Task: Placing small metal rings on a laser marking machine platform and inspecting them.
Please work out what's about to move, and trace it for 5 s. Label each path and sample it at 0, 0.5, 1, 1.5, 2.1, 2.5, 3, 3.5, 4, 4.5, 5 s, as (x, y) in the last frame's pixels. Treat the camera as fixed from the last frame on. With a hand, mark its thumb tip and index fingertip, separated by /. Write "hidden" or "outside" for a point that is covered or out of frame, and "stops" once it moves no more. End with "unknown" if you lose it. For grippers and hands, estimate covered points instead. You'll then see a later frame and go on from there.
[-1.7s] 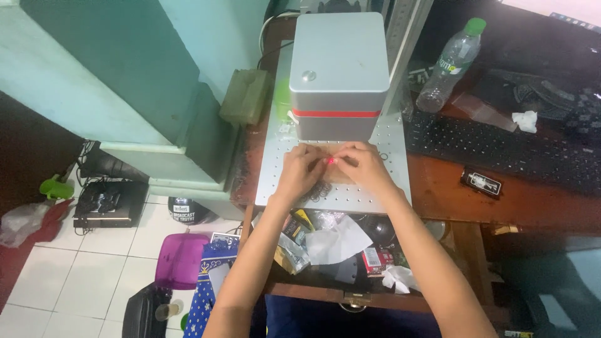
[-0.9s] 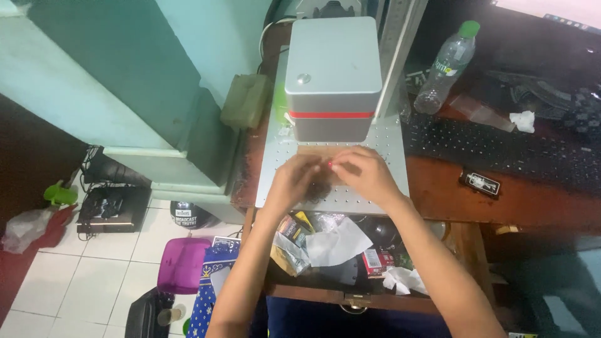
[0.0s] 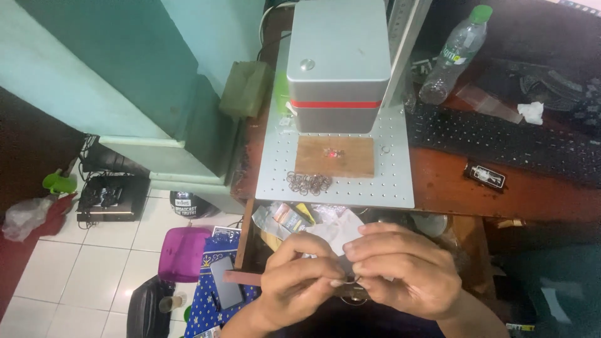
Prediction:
small metal ring: (350, 280) (353, 280) (354, 286) (401, 167) (385, 156) stops
small metal ring: hidden hidden hidden hidden hidden hidden (301, 194) (334, 231) (346, 250) (344, 252) (341, 253)
left hand: (335, 276)/(339, 269) (342, 282)/(345, 275) (340, 286)/(345, 281) (298, 217)/(300, 209) (301, 195)/(304, 189) (301, 193)/(300, 189) (293, 187)/(296, 190) (322, 232)/(328, 232) (338, 249)/(342, 245) (340, 248)/(344, 247) (342, 249)/(348, 250)
right hand: (361, 281)/(357, 265) (367, 292)/(361, 276) (370, 301)/(364, 286) (400, 173)/(403, 167) (333, 189)/(332, 183) (311, 198)/(313, 189) (309, 198)/(314, 188) (342, 234)/(342, 230) (352, 255)/(353, 248) stops

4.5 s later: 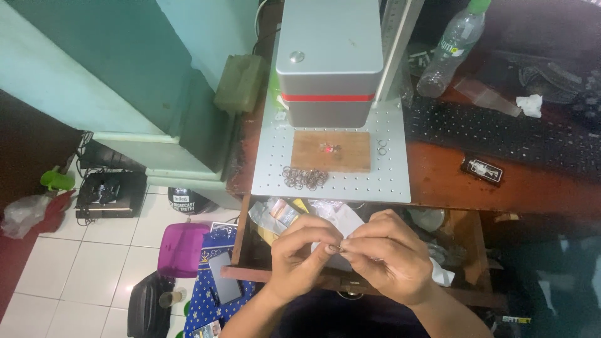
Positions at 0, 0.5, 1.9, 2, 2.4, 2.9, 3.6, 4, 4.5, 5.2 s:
small metal ring: (338, 248) (336, 249) (348, 267) (351, 267) (350, 269) (353, 266) (340, 242) (348, 218) (330, 147) (327, 149)
left hand: (335, 244)/(339, 243) (337, 245)/(343, 245) (340, 267)/(344, 261) (340, 270)/(341, 251) (343, 266)/(344, 262) (346, 272)/(338, 253) (332, 241)/(336, 240) (321, 213)/(323, 219) (318, 144)/(321, 141) (321, 150)/(322, 147)
right hand: (346, 254)/(345, 244) (346, 255)/(344, 246) (357, 266)/(356, 258) (363, 268)/(361, 260) (362, 273)/(360, 263) (362, 265)/(363, 257) (345, 245)/(345, 236) (349, 224)/(350, 218) (336, 148)/(336, 143) (331, 149)/(334, 145)

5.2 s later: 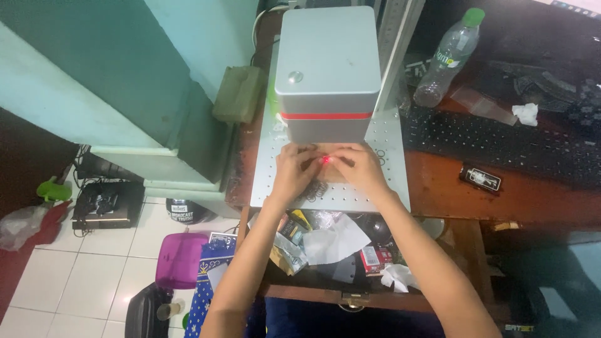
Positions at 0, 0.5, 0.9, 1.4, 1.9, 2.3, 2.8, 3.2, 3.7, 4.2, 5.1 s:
small metal ring: (326, 160) (326, 160) (325, 160) (326, 161) (326, 163) (338, 226) (353, 294) (354, 292) (387, 175) (384, 173) (379, 170)
left hand: (320, 161)/(321, 158) (320, 161)/(321, 158) (320, 161)/(322, 158) (314, 167)/(317, 160) (321, 163)/(321, 160) (338, 234)/(338, 224) (342, 291)/(341, 285) (345, 290)/(344, 284) (294, 223)/(293, 212) (295, 208)/(297, 203) (294, 194)/(295, 191)
right hand: (330, 159)/(333, 155) (332, 159)/(333, 156) (332, 160)/(332, 156) (334, 160)/(334, 155) (333, 162)/(333, 158) (344, 227)/(340, 219) (360, 303)/(360, 283) (358, 298)/(359, 284) (385, 178)/(390, 176) (363, 183)/(363, 175) (306, 202)/(307, 187)

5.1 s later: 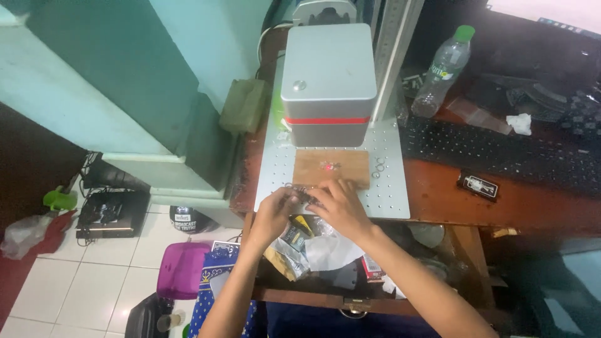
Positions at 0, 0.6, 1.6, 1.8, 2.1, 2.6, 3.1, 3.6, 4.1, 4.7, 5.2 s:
small metal ring: (304, 198) (360, 236) (377, 250) (380, 249) (372, 253) (372, 263) (374, 264) (377, 273) (369, 264) (349, 219) (332, 167)
left hand: (297, 199)/(299, 196) (350, 233)/(354, 235) (361, 248)/(370, 243) (371, 251)/(376, 242) (363, 255)/(369, 252) (361, 261)/(369, 259) (366, 263)/(370, 259) (369, 274)/(372, 269) (362, 264)/(366, 261) (344, 222)/(346, 222) (322, 168)/(321, 164)
right hand: (309, 207)/(311, 193) (367, 238)/(364, 234) (386, 250)/(388, 253) (379, 255)/(382, 256) (383, 256)/(384, 239) (383, 264)/(383, 262) (386, 266)/(382, 262) (387, 272)/(385, 267) (373, 266)/(377, 260) (351, 234)/(354, 223) (341, 166)/(342, 160)

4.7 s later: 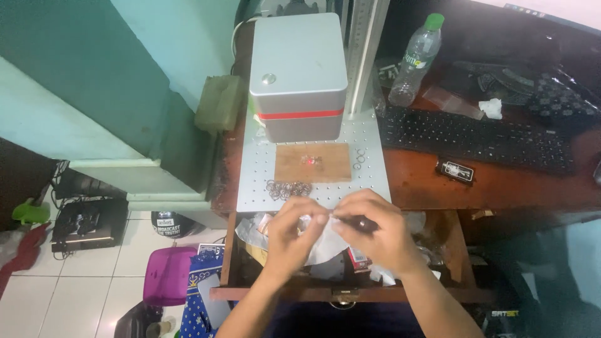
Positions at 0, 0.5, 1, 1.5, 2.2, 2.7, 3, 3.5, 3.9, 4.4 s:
small metal ring: (331, 213) (312, 161) (309, 160) (310, 161) (309, 161) (310, 161) (310, 161) (311, 161) (310, 160) (327, 200)
left hand: (325, 216)/(327, 216) (302, 163)/(301, 159) (305, 160)/(309, 156) (306, 160)/(308, 158) (305, 161)/(307, 159) (305, 161)/(306, 160) (305, 160)/(308, 160) (304, 162)/(305, 161) (304, 161)/(306, 159) (325, 210)/(326, 204)
right hand: (333, 228)/(335, 216) (321, 160)/(322, 154) (315, 160)/(316, 156) (316, 161)/(316, 158) (316, 161)/(316, 158) (316, 161)/(315, 158) (316, 161)/(314, 158) (316, 161)/(315, 158) (315, 162)/(314, 158) (330, 203)/(326, 197)

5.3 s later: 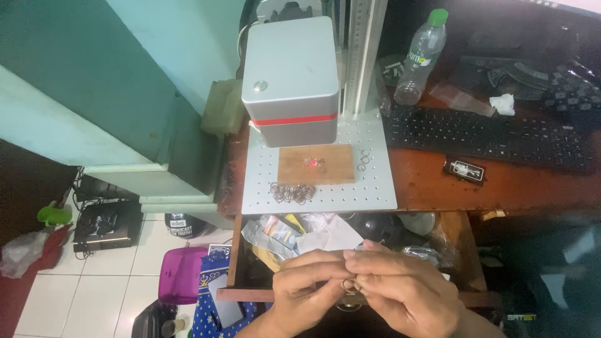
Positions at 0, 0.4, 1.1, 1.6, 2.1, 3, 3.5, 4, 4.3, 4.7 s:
small metal ring: (348, 284) (366, 206) (364, 163) stops
small metal ring: hidden hidden hidden hidden (308, 190) (310, 188) (322, 191) (337, 234) (338, 237) (341, 244)
left hand: (348, 279)/(352, 275) (323, 247)/(326, 246) (281, 205)/(283, 198) (297, 206)/(294, 199) (303, 204)/(302, 201) (280, 184)/(296, 174) (297, 180)/(310, 192) (335, 237)/(333, 227) (338, 244)/(337, 235) (333, 248)/(335, 239)
right hand: (363, 293)/(359, 279) (369, 229)/(371, 215) (368, 170)/(371, 163) (310, 198)/(310, 189) (317, 196)/(313, 191) (312, 191)/(311, 183) (329, 196)/(325, 187) (343, 233)/(342, 227) (346, 235)/(340, 231) (348, 241)/(347, 241)

